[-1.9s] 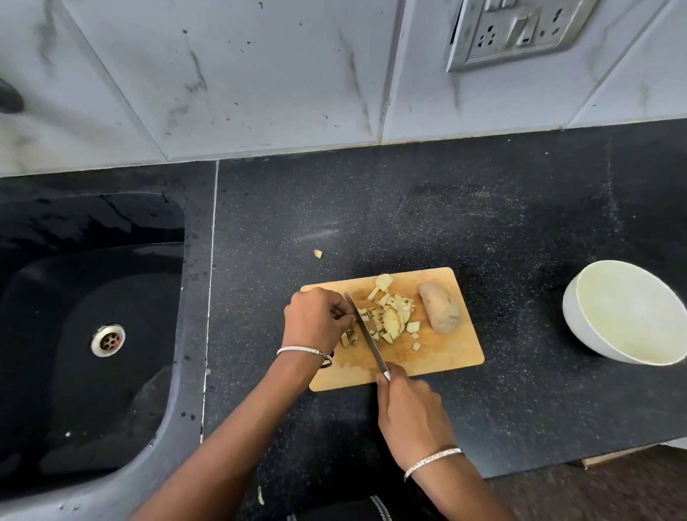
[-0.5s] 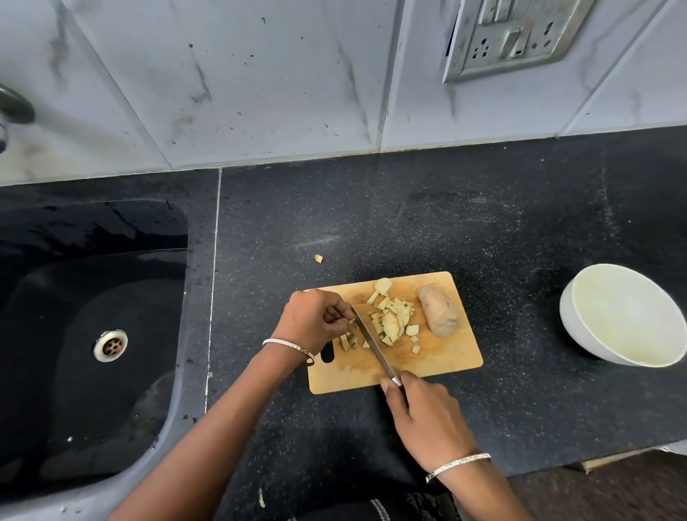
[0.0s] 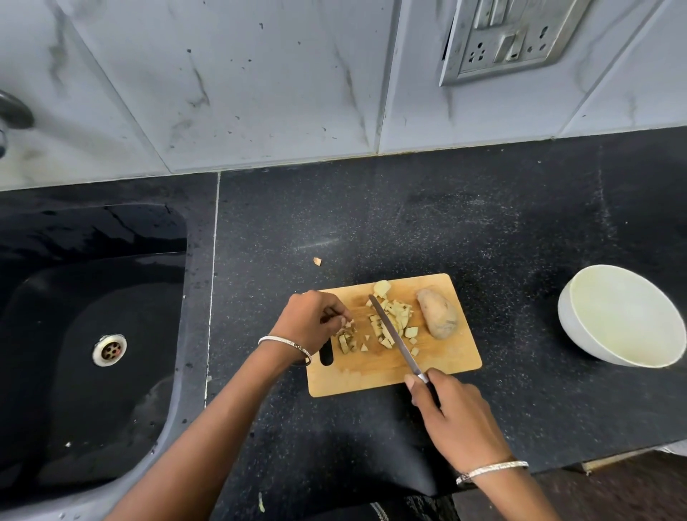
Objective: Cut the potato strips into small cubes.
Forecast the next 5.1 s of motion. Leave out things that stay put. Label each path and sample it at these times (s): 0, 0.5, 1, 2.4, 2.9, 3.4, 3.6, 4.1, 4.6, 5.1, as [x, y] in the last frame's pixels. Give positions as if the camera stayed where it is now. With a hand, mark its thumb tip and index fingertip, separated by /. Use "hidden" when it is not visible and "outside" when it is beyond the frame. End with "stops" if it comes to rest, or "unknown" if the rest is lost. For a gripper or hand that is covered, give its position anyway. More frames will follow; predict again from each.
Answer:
kitchen knife with dark handle: [401, 346] [405, 346] [405, 345] [402, 354] [393, 353] [391, 350] [387, 349] [381, 351] [379, 349] [409, 362]
bunch of cut potato pieces: [347, 339] [347, 339] [347, 339] [359, 327] [355, 327] [354, 328] [353, 329] [354, 329] stops
left hand: [344, 320]/[350, 321] [323, 282]/[330, 278] [316, 253]/[317, 258] [376, 330]/[371, 310] [367, 333]/[364, 320] [367, 330]/[360, 315] [368, 331]/[361, 314] [364, 329]/[363, 314] [367, 329]/[364, 318] [373, 335]/[372, 316]
right hand: [408, 374]/[420, 401] [411, 376]/[426, 402] [414, 378]/[426, 405] [409, 386]/[421, 410] [399, 384]/[404, 403] [394, 378]/[401, 402] [391, 377]/[398, 400] [388, 380]/[392, 379] [383, 375]/[383, 389] [414, 393]/[426, 422]

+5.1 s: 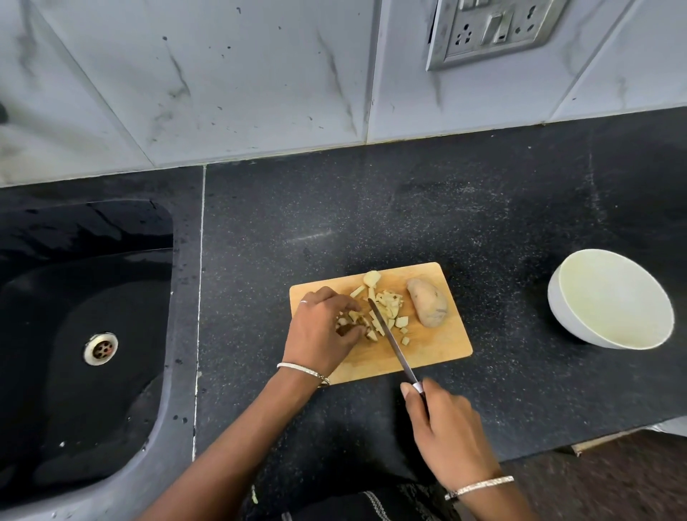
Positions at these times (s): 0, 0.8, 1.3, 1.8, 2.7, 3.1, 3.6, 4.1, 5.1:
kitchen knife with dark handle: [398, 351] [404, 355] [395, 359] [384, 360] [410, 327] [415, 316] [381, 328] [377, 332] [371, 336]
bunch of cut potato pieces: [349, 320] [369, 331] [356, 335] [352, 337] [342, 331] stops
left hand: [363, 326]/[361, 307] [380, 336]/[377, 324] [368, 333]/[360, 329] [366, 335]/[360, 332] [353, 285]/[353, 280] [354, 292]/[354, 299] [350, 297]/[351, 294] [349, 299]/[352, 297] [343, 300]/[344, 302]
right hand: [404, 383]/[416, 411] [410, 392]/[422, 419] [402, 394]/[418, 423] [393, 391]/[400, 411] [414, 362]/[430, 391] [420, 352]/[428, 375] [387, 354]/[404, 377] [384, 356]/[389, 368] [380, 360]/[386, 363]

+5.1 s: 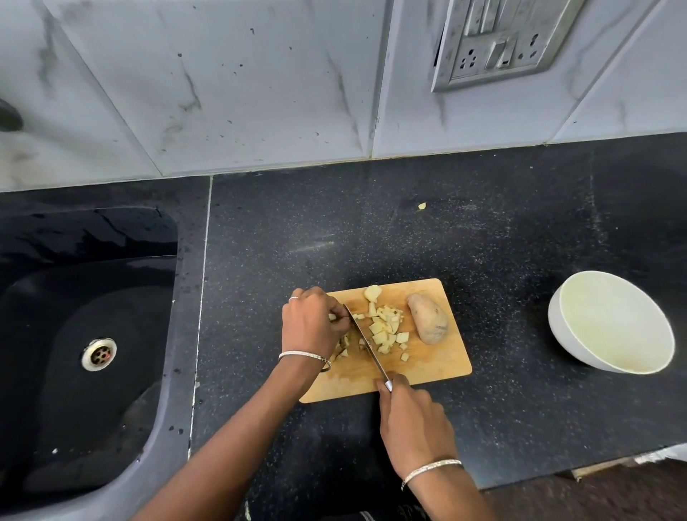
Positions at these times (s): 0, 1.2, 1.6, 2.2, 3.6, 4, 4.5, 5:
kitchen knife with dark handle: [370, 351] [392, 343] [425, 330] [472, 310] [392, 398] [393, 391] [393, 392] [385, 390]
bunch of cut potato pieces: [342, 347] [342, 347] [342, 347] [342, 347] [343, 327] stops
left hand: [344, 314]/[345, 316] [375, 229]/[377, 229] [424, 199]/[420, 198] [408, 210]/[409, 207] [353, 364]/[352, 353] [355, 360]/[356, 353] stops
right hand: [379, 377]/[385, 379] [395, 365]/[413, 387] unknown

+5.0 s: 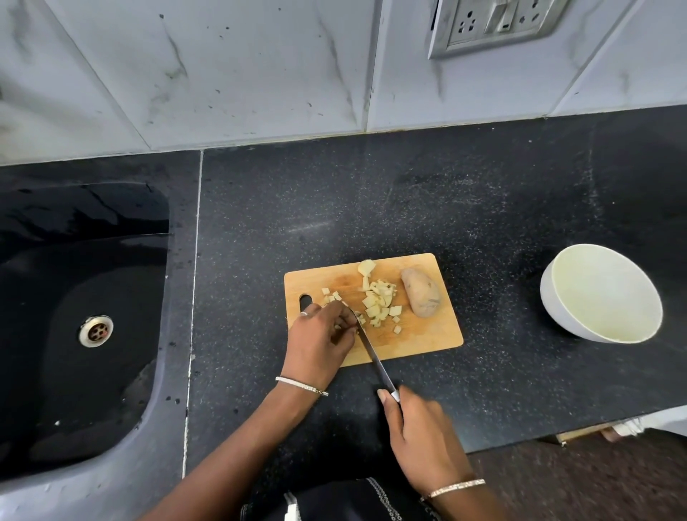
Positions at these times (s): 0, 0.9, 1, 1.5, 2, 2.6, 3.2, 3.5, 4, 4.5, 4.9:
kitchen knife with dark handle: [377, 361] [423, 340] [418, 343] [406, 342] [409, 338] [383, 328] [384, 333] [396, 329] [379, 330] [377, 332] [396, 323]
bunch of cut potato pieces: [334, 300] [373, 303] [375, 303] [366, 305] [360, 303] [359, 305] [360, 307] [362, 304] [354, 309] stops
left hand: [350, 332]/[352, 325] [383, 313]/[374, 290] [380, 312]/[375, 290] [371, 309]/[365, 291] [371, 307]/[364, 284] [361, 303]/[357, 291] [361, 304]/[358, 293] [362, 307]/[356, 290] [357, 305]/[350, 295] stops
right hand: [383, 387]/[394, 412] [426, 373]/[438, 401] [425, 374]/[433, 397] [414, 369]/[428, 394] [417, 364]/[435, 390] [398, 356]/[400, 372] [397, 358]/[402, 373] [415, 356]/[419, 380] [391, 356]/[395, 355] [386, 355]/[389, 369] [409, 350]/[409, 356]

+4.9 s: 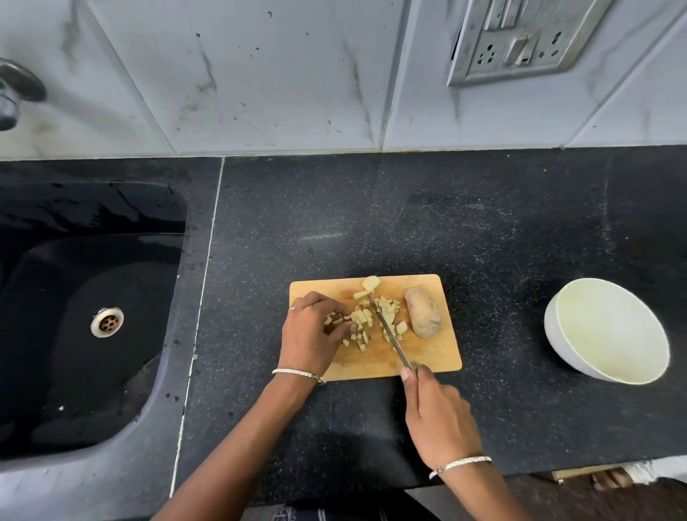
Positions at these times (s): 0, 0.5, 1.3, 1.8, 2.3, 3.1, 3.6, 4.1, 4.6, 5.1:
kitchen knife with dark handle: [395, 342] [382, 345] [378, 326] [376, 325] [367, 325] [389, 327] [402, 346] [405, 356] [405, 351] [385, 336]
roundish potato slice: [370, 283] [370, 283] [370, 283] [370, 283] [370, 283] [370, 283] [372, 279] [369, 284] [354, 299] [359, 300]
left hand: [358, 323]/[352, 310] [341, 289]/[347, 282] [353, 290]/[352, 291] [342, 293]/[348, 290] [344, 295]/[345, 294] [335, 293]/[339, 291] [379, 285]/[376, 264] [366, 292]/[380, 270] [361, 306]/[361, 286] [360, 307]/[355, 288]
right hand: [406, 370]/[406, 376] [395, 374]/[395, 390] [385, 350]/[389, 365] [387, 345]/[391, 361] [372, 341]/[374, 353] [397, 343]/[403, 353] [415, 371]/[421, 389] [421, 385]/[432, 413] [416, 376]/[421, 407] [392, 362]/[392, 377]

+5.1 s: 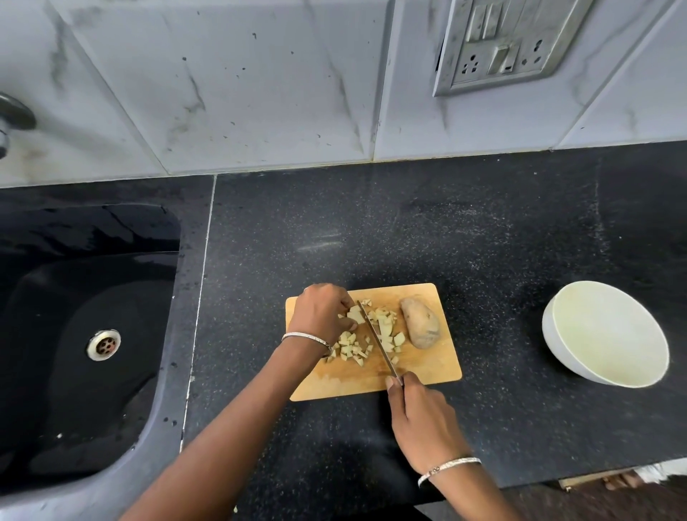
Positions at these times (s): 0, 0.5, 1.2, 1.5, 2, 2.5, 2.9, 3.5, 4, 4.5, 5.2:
kitchen knife with dark handle: [382, 349] [378, 345] [385, 362] [374, 348] [371, 344] [386, 365] [379, 344] [425, 350] [402, 344] [401, 342] [421, 376]
left hand: [356, 321]/[351, 301] [357, 321]/[350, 301] [359, 321]/[351, 307] [356, 321]/[346, 302] [351, 317]/[350, 309] [352, 318]/[348, 309] [340, 303]/[343, 300] [379, 317]/[380, 297] [378, 313]/[380, 304] [379, 311]/[381, 304] [390, 344]/[382, 334]
right hand: [390, 376]/[391, 391] [386, 370]/[389, 389] [392, 388]/[395, 404] [385, 375]/[385, 388] [376, 366]/[380, 375] [401, 389]/[405, 406] [386, 368]/[393, 369] [430, 384]/[427, 403] [408, 370]/[412, 395] [406, 368]/[408, 389] [432, 407]/[438, 437]

